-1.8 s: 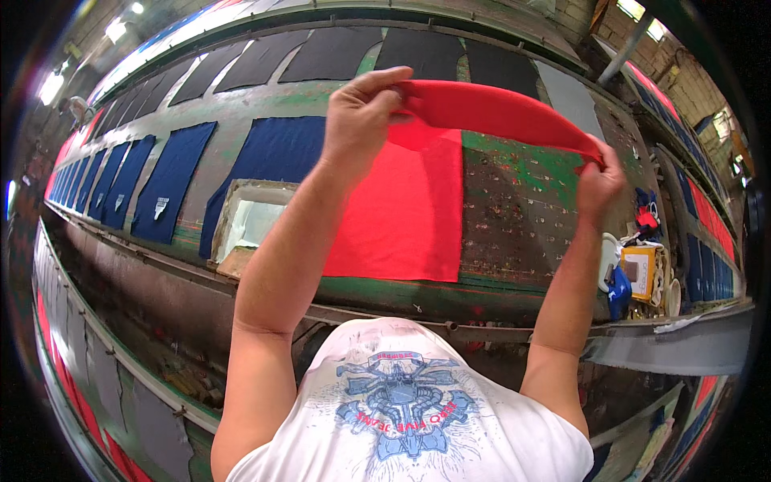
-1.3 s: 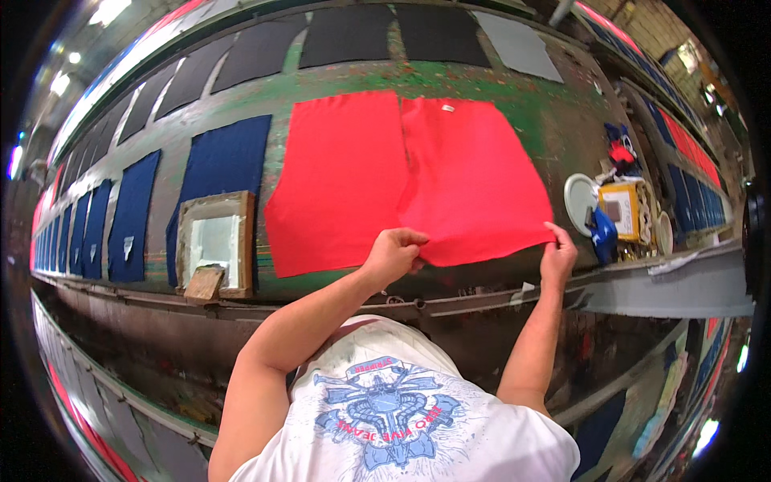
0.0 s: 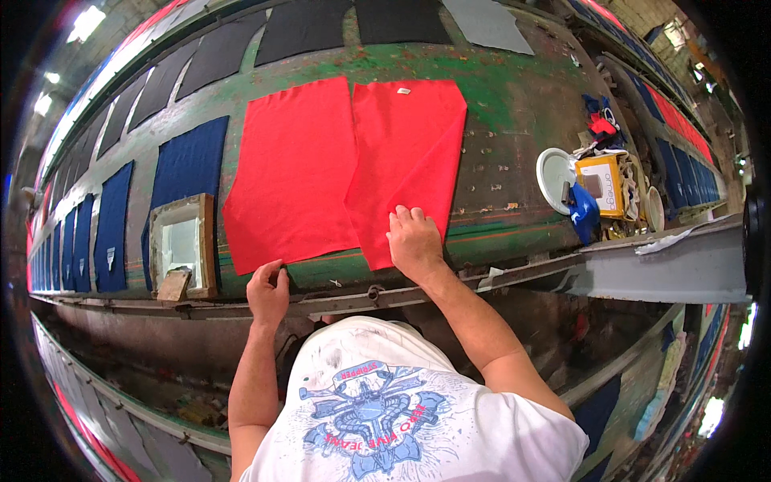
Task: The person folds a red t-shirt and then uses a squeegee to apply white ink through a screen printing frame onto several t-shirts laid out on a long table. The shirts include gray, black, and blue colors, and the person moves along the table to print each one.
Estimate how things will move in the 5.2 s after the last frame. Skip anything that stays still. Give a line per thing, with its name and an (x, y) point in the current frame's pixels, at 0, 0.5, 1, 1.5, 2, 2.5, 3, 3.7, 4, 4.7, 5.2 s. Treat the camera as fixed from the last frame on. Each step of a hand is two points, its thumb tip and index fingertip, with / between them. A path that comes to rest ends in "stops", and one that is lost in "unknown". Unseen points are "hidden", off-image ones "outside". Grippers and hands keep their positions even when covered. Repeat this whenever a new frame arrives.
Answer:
red fabric panel with white tag: (405, 166) (407, 167) (421, 174) (407, 155) stops
plain red fabric panel: (293, 172) (293, 172) (293, 172) (297, 175) (264, 159) (315, 204) (326, 240) (325, 240) (332, 230) (327, 234) (323, 9)
left hand: (283, 271)/(279, 263) (283, 272)/(279, 262) (267, 282)/(267, 264) (259, 258)/(259, 253) (202, 226)/(200, 212) (210, 193)/(230, 189) (239, 236)/(257, 231) (236, 241)/(250, 236) (242, 248)/(238, 242) (240, 257)/(230, 255) unknown
right hand: (390, 232)/(394, 218) (412, 218)/(419, 204) (495, 240)/(499, 240) (349, 261)/(348, 245) (321, 183)/(299, 177) (374, 124)/(360, 144) (403, 189)/(386, 199) (408, 194)/(404, 195) (428, 187)/(429, 185) (433, 199)/(426, 186) outside

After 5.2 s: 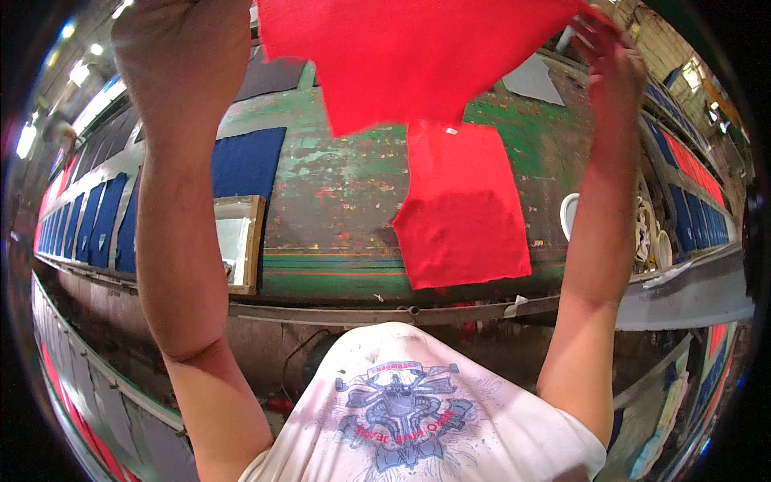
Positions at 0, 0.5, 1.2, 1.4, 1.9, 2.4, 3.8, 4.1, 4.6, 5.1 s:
plain red fabric panel: (404, 48) (481, 172) (460, 207) (463, 206) (462, 207) (462, 205) (348, 182) (337, 80) (342, 170) (346, 182)
left hand: outside (390, 230)/(402, 217) (399, 285)/(402, 278) (401, 273)/(403, 262) (399, 281)/(398, 272) (407, 294)/(420, 283) (236, 100)/(246, 89) (217, 85)/(221, 64) (283, 209)/(281, 200) (289, 241)/(286, 226)
right hand: (608, 33)/(592, 13) (580, 215)/(574, 203) (522, 271)/(523, 256) (527, 261)/(528, 244) (521, 271)/(527, 253) (518, 269)/(525, 273) (449, 48)/(438, 46) (453, 32)/(439, 19) (414, 206)/(411, 198) (409, 240)/(403, 231)

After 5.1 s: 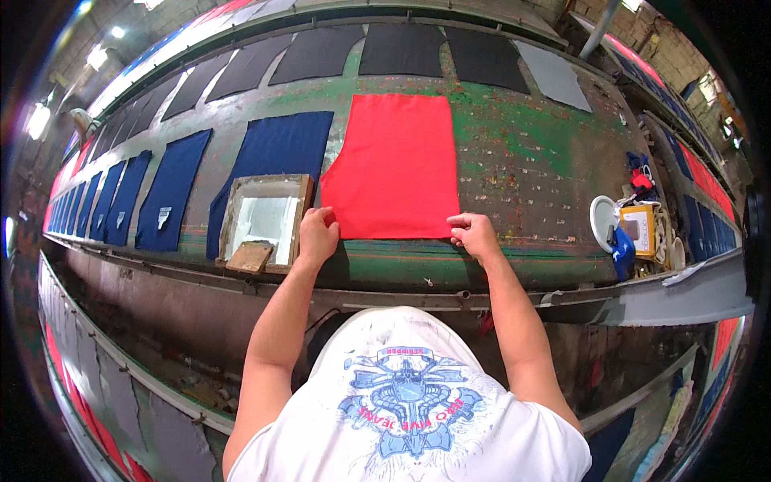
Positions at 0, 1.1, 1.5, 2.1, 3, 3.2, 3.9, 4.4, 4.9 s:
plain red fabric panel: (395, 169) (402, 188) (401, 187) (400, 190) (395, 167) stops
wooden screen printing frame: (264, 222) (264, 222) (264, 222) (264, 222) (264, 222) (264, 222) (277, 224) (278, 218) (265, 199)
left hand: (333, 224)/(330, 209) (334, 252)/(330, 235) (332, 252)/(328, 236) (335, 258)/(330, 234) (374, 215)/(350, 189) (331, 220)/(320, 195) (246, 241)/(237, 219) (240, 239)/(230, 218) (225, 227)/(216, 210)
right hand: (453, 230)/(447, 220) (461, 256)/(456, 243) (462, 255)/(457, 239) (458, 261)/(454, 247) (479, 246)/(480, 233) (448, 236)/(448, 221) (274, 174)/(289, 176) (286, 146)/(301, 161) (314, 239)/(319, 220)

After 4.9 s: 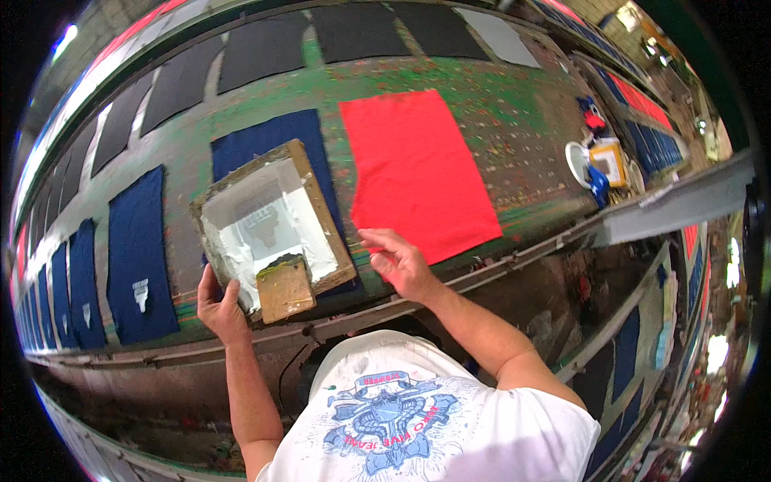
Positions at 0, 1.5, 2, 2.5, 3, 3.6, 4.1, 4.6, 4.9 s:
wooden screen printing frame: (272, 229) (427, 216) (438, 213) (440, 213) (439, 213) (439, 214) (439, 214) (441, 212) (447, 208)
wooden squeegee: (284, 289) (462, 253) (462, 240) (453, 225) (448, 209) (457, 230) (468, 250) (462, 252) (467, 256)
left hand: (235, 279)/(213, 262) (398, 247)/(393, 232) (407, 242)/(400, 221) (411, 241)/(404, 220) (409, 241)/(402, 221) (409, 242)/(404, 219) (406, 242)/(397, 222) (409, 241)/(402, 221) (417, 243)/(410, 225)
right hand: (372, 255)/(365, 233) (481, 265)/(481, 242) (482, 241)/(464, 232) (475, 232)/(458, 220) (467, 208)/(449, 199) (472, 237)/(456, 230) (468, 232)/(458, 214) (417, 156)/(418, 162) (414, 144)/(419, 156)

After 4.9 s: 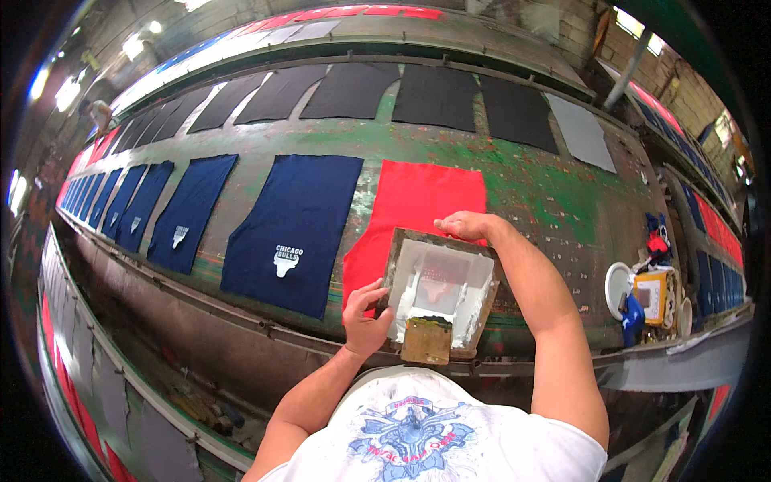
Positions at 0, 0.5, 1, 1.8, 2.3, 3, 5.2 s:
wooden screen printing frame: (441, 292) (375, 232) (330, 196) (556, 419) outside outside hidden
wooden squeegee: (426, 341) (369, 294) (314, 256) outside outside outside outside
left hand: (386, 309)/(383, 290) (318, 263)/(307, 244) (272, 227)/(264, 210) (468, 431)/(504, 391) outside outside unknown
right hand: (432, 222)/(442, 235) (565, 236)/(546, 229) (509, 389)/(512, 379) outside outside outside outside

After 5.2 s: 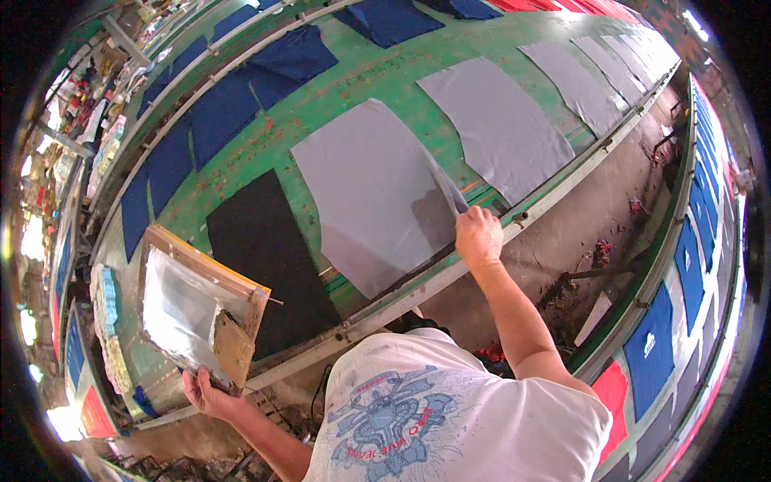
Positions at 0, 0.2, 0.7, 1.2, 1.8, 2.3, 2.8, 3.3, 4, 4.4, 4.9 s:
wooden screen printing frame: (202, 307) (202, 308) (202, 305) (205, 307) (204, 304) (200, 301) (229, 310) (228, 309) (161, 364) (137, 389) (136, 414)
wooden squeegee: (234, 348) (233, 349) (235, 347) (236, 349) (236, 347) (228, 342) (261, 351) (260, 352) (195, 395) (167, 404) (154, 419)
gray fabric panel: (376, 196) (377, 197) (375, 192) (378, 191) (376, 191) (355, 193) (348, 203) (348, 203) hidden hidden hidden
left hand: (199, 368)/(185, 369) (201, 369)/(186, 370) (201, 367)/(187, 367) (202, 370)/(187, 369) (200, 367)/(187, 366) (192, 357)/(180, 354) (220, 361)/(203, 358) (225, 350)/(210, 347) (170, 404)/(162, 401) (156, 424)/(149, 424) (151, 441)/(147, 442)
right hand: (462, 228)/(463, 223) (438, 237)/(437, 234) (431, 237)/(427, 230) (474, 214)/(475, 208) (453, 215)/(453, 206) (383, 267)/(369, 261) (323, 285)/(322, 279) (283, 290)/(280, 283) (180, 341)/(187, 334) (140, 355)/(146, 351) (131, 382)/(139, 384)

